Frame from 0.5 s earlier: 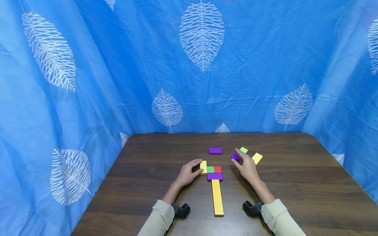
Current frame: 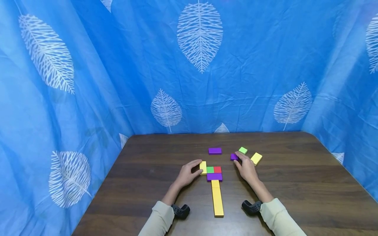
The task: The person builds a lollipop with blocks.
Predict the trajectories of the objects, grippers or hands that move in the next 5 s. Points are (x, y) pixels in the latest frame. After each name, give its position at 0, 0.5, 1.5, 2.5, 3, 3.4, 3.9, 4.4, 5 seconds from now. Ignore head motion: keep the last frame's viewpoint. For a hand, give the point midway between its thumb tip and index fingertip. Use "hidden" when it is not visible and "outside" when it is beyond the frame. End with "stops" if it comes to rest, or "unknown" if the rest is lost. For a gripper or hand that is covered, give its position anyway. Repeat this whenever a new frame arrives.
small purple square block: (234, 157) (232, 159) (213, 161) (210, 164) stops
right hand: (237, 157) (236, 159) (216, 160) (213, 164) (213, 164) (214, 162) (233, 148) (245, 149) (245, 151)

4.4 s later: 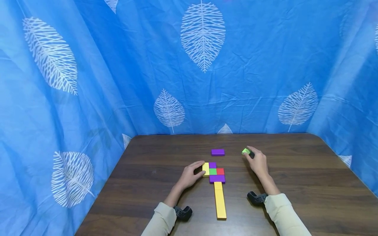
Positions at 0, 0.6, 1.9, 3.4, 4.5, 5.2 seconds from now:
light green square block: (246, 152) (245, 153) (220, 164) stops
right hand: (248, 150) (248, 153) (222, 165) (227, 150) (221, 157) (220, 158)

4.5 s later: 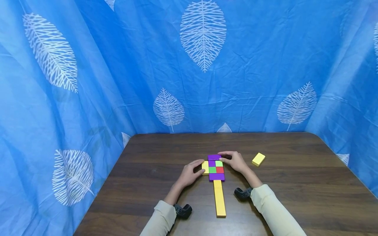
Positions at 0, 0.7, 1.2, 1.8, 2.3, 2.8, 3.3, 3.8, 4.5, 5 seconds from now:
yellow rectangular block: (258, 159) (258, 159) (258, 159) (258, 159) (258, 159) (258, 159) (253, 160) (233, 164) (227, 167) (227, 167)
right hand: (220, 157) (220, 157) (220, 157) (229, 158) (259, 154) (262, 160) (256, 161) (236, 166) (229, 169) (229, 169)

